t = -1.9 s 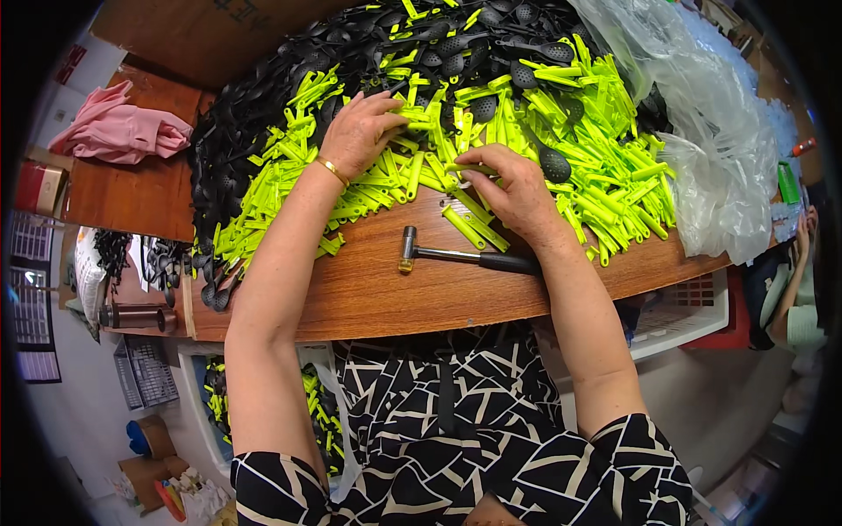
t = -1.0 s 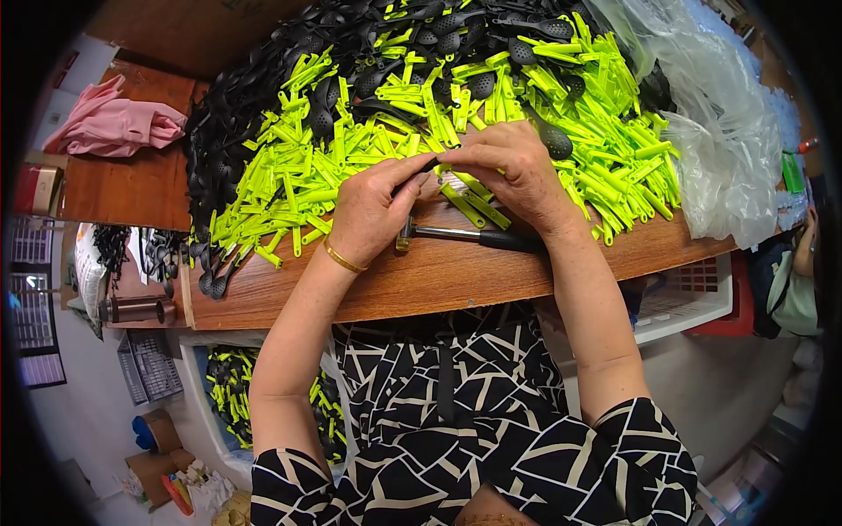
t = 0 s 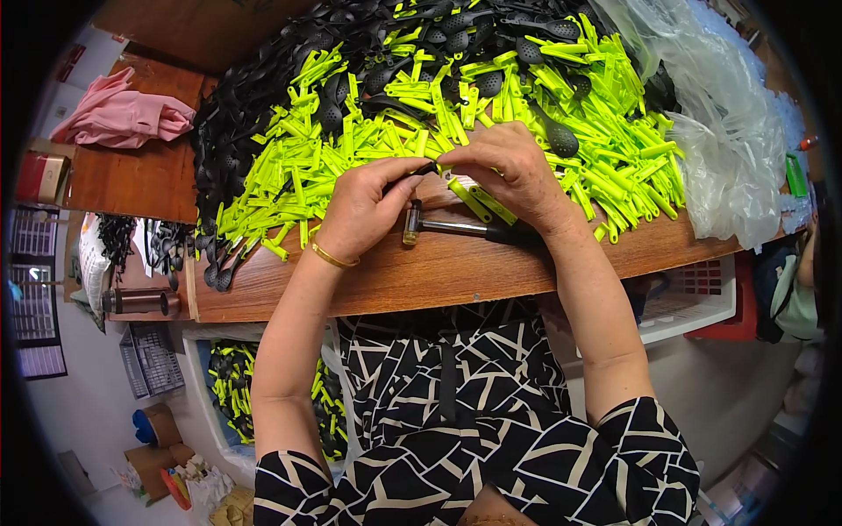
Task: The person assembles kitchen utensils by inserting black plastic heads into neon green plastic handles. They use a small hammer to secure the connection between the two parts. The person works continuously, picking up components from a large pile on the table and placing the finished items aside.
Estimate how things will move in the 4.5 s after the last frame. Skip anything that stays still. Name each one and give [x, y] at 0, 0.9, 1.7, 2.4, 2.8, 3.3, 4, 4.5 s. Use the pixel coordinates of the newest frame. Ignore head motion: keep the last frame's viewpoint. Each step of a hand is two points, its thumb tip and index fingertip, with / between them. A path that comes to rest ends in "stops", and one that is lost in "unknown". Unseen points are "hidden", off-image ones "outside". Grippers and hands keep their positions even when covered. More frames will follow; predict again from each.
black slotted spoon head: [410, 176] [417, 186] [402, 185] [402, 192] stops
neon green handle half: [446, 168] [454, 172] [414, 108] [412, 120] [397, 115] stops
left hand: [415, 182]/[425, 162] [422, 192]/[435, 175] [410, 147]/[417, 136] [408, 152]/[416, 140] [397, 149]/[403, 137] [398, 150]/[405, 139] unknown
right hand: [459, 175]/[444, 159] [461, 176]/[451, 163] [521, 117]/[501, 103] [518, 109]/[513, 101] [498, 111]/[485, 114] [512, 92]/[499, 84] [522, 93]/[503, 87] [475, 103]/[477, 92]

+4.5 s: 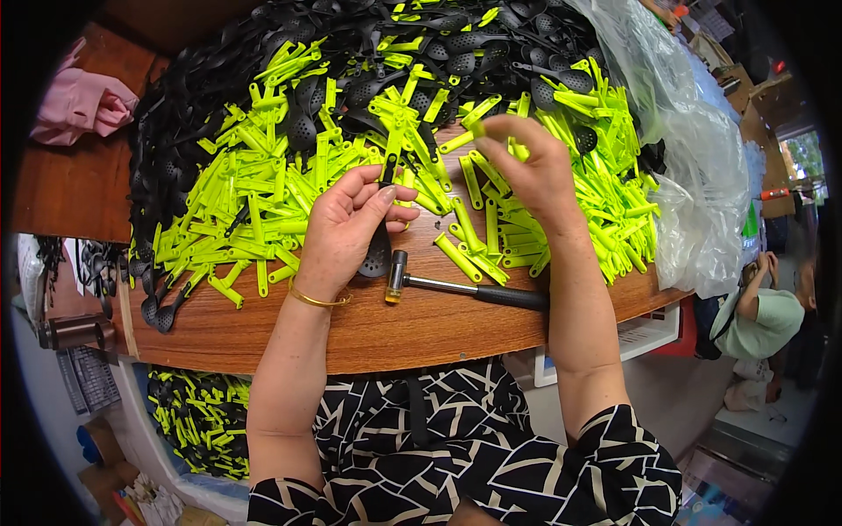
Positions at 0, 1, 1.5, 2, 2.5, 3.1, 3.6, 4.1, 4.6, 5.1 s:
small hammer with black grip: [464, 289] [464, 289] [462, 284] [428, 306] [404, 350] [413, 336] [420, 326] [460, 278] stops
black slotted spoon head: [379, 237] [390, 220] [367, 331] [354, 410] [363, 409] [364, 387] [344, 376] [263, 419] hidden hidden
neon green handle half: [393, 146] [429, 178] [358, 302] [345, 347] [347, 337] [356, 334] [341, 334] [266, 393] hidden hidden
neon green handle half: [460, 139] [433, 171] [352, 292] [343, 346] [343, 338] [349, 338] [338, 334] [267, 390] hidden hidden
left hand: [387, 188]/[393, 171] [417, 206]/[418, 193] [327, 323]/[328, 303] [344, 377]/[355, 367] [357, 374]/[367, 366] [361, 380]/[365, 364] [348, 369]/[360, 363] [269, 410]/[262, 405] [260, 334]/[263, 324] [365, 128]/[369, 112]
right hand: [481, 144]/[486, 132] [426, 186]/[424, 167] [477, 292]/[478, 271] [450, 305]/[438, 294] [436, 344]/[395, 339] [439, 334]/[406, 322] [447, 318]/[413, 308] [484, 263]/[480, 246] [470, 220]/[467, 203] [459, 252]/[460, 238]

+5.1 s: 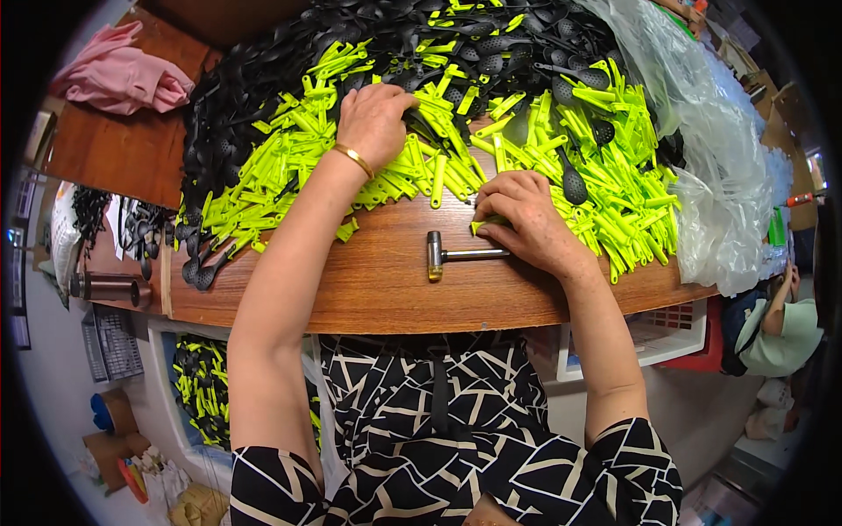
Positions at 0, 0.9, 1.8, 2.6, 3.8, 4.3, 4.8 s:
black slotted spoon head: [416, 126] [399, 247] [391, 289] [390, 377] [385, 373] [387, 375] [391, 377]
neon green handle half: [489, 226] [476, 221] [443, 253] [398, 303] [394, 302] [396, 308] [404, 310]
left hand: [406, 118]/[409, 104] [400, 238]/[412, 227] [402, 287]/[412, 261] [395, 347]/[403, 334] stops
right hand: [486, 229]/[487, 216] [465, 237]/[457, 220] [449, 257]/[434, 246] [476, 202]/[462, 199] [614, 177]/[617, 161] [538, 127]/[532, 113] [557, 110]/[559, 102]

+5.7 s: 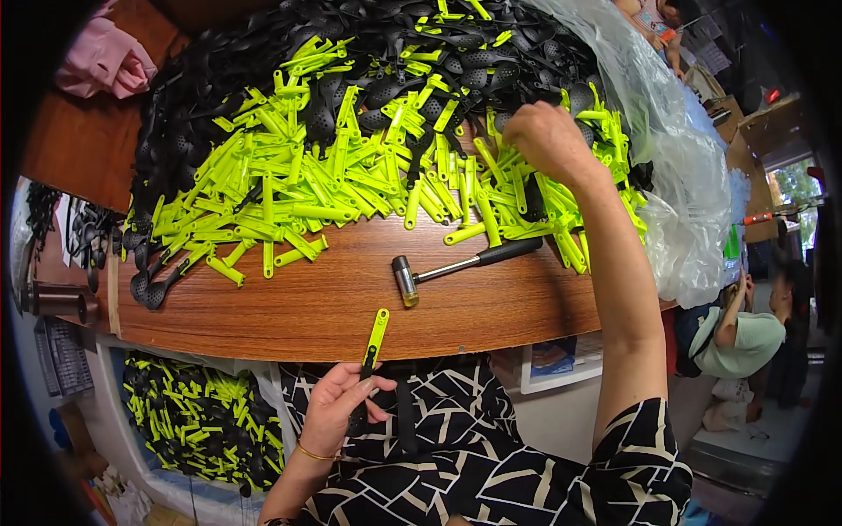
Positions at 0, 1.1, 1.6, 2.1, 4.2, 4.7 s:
small hammer with black grip: [467, 263] [467, 263] [467, 263] [467, 263] [432, 318] [423, 326]
black slotted spoon head: [360, 405] [353, 400] [362, 405] [371, 410] [375, 407] [379, 401]
neon green handle half: [378, 335] [357, 331] [364, 332] [370, 337] [376, 325] [384, 331]
neon green handle half: hidden [453, 141] [464, 150] [371, 339] [376, 321] [383, 328]
left hand: [367, 380]/[376, 366] [356, 377]/[362, 363] [363, 379]/[368, 360] [369, 380]/[370, 355] [370, 368]/[394, 363] [384, 375]/[385, 363]
right hand: [515, 136]/[505, 129] [476, 140]/[477, 126] [467, 157]/[467, 138] [373, 346]/[361, 321] [458, 314]/[421, 309] [439, 332]/[410, 323]

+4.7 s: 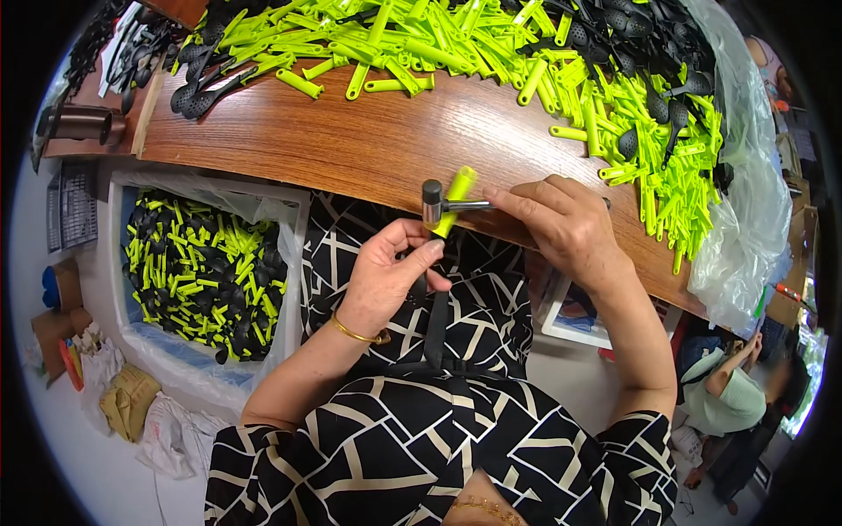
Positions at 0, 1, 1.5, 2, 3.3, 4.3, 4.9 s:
small hammer with black grip: [507, 204] [573, 171] stops
black slotted spoon head: hidden [548, 46] [548, 46] [570, 55] [435, 128] [477, 151] [392, 212]
neon green handle half: hidden hidden [572, 101] [578, 101] [523, 80] [494, 141] [416, 126]
neon green handle half: hidden [551, 80] [551, 80] [551, 80] [551, 80] [551, 80] [471, 126]
left hand: [439, 248]/[441, 236] [247, 282]/[234, 278] [306, 122]/[316, 98] [539, 50]/[544, 38] [443, 110]/[459, 95] [467, 165]/[480, 135] [409, 173]/[411, 159]
right hand: [521, 217]/[498, 193] [572, 113]/[565, 93] [582, 98]/[577, 89] [572, 113]/[570, 94] [533, 89]/[529, 83] [511, 144]/[500, 123] [479, 134]/[490, 118]

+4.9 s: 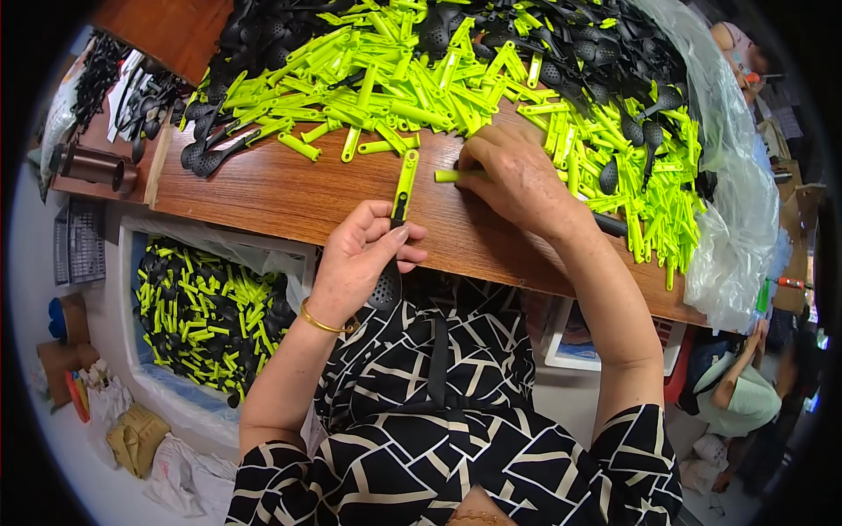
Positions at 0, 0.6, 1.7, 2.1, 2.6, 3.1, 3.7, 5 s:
small hammer with black grip: [600, 224] [600, 224] [600, 224] [556, 206] [526, 249] [497, 247] [485, 244] [611, 225]
black slotted spoon head: [389, 263] [417, 246] [400, 313] [398, 322] [403, 320] [398, 318] [393, 312] hidden
neon green handle half: [407, 181] [442, 189] [421, 272] [412, 257] [417, 235] [414, 233] [411, 231] hidden
neon green handle half: [457, 176] [443, 216] [424, 267] [414, 254] [416, 233] [417, 232] [410, 229] hidden
left hand: [403, 226]/[404, 212] [430, 242]/[434, 218] [409, 298]/[414, 295] [404, 281]/[417, 295] [412, 274]/[421, 287] [402, 268]/[432, 272] [408, 278]/[417, 272] [430, 19]/[419, 8]
right hand: [464, 183]/[473, 167] [457, 213]/[449, 201] [488, 258]/[500, 213] [575, 217]/[578, 201] [539, 260]/[524, 233] [530, 256]/[503, 235] [517, 254]/[490, 233] [522, 128]/[519, 120]

